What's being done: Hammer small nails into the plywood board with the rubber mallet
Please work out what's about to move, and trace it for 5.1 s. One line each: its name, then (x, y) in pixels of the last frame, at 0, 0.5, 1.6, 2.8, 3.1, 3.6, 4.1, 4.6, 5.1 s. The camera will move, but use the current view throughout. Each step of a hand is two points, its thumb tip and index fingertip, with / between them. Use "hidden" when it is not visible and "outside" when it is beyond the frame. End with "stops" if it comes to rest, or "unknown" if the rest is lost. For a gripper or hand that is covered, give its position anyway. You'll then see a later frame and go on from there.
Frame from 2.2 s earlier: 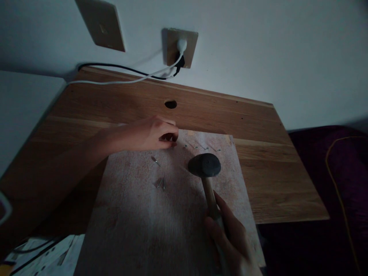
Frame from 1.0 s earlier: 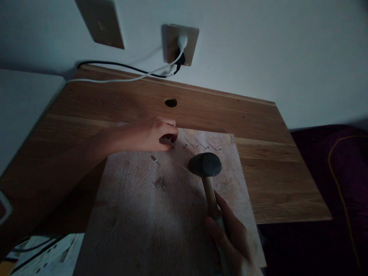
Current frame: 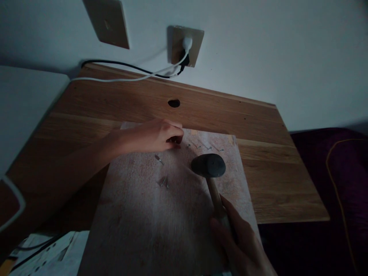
black rubber mallet with wooden handle: (211, 172) (213, 162) (203, 159) (201, 172) stops
small metal nail: (176, 143) (173, 142) (173, 142) (166, 140) (165, 136) stops
left hand: (179, 147)/(178, 152) (173, 157)/(184, 136) (169, 155)/(175, 136) (160, 137)/(160, 140) (161, 137)/(164, 142) (163, 142)/(165, 145) (163, 139)/(165, 144) (163, 138)/(165, 141) (163, 139)/(165, 141)

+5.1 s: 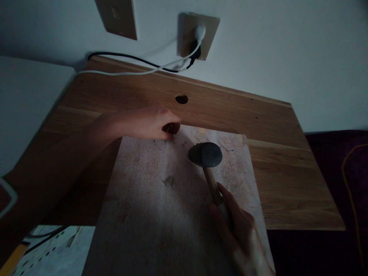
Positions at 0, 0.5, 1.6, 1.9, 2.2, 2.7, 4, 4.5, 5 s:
left hand: (170, 136)/(172, 139) (172, 138)/(176, 139) (172, 137)/(173, 140) (171, 137)/(170, 137) (170, 138)/(169, 138) (171, 139)/(167, 138) (169, 142)/(168, 146) stops

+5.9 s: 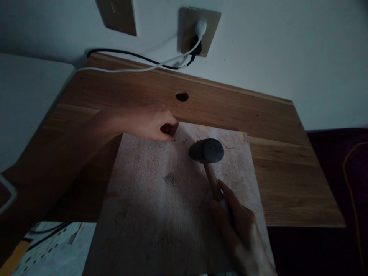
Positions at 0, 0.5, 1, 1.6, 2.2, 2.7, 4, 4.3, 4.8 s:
left hand: (169, 137)/(169, 142) (170, 137)/(172, 143) (171, 138)/(169, 141) (171, 136)/(177, 143) (172, 137)/(172, 143) (171, 137)/(170, 142) (169, 134)/(173, 140) (170, 135)/(174, 142) (171, 135)/(176, 142)

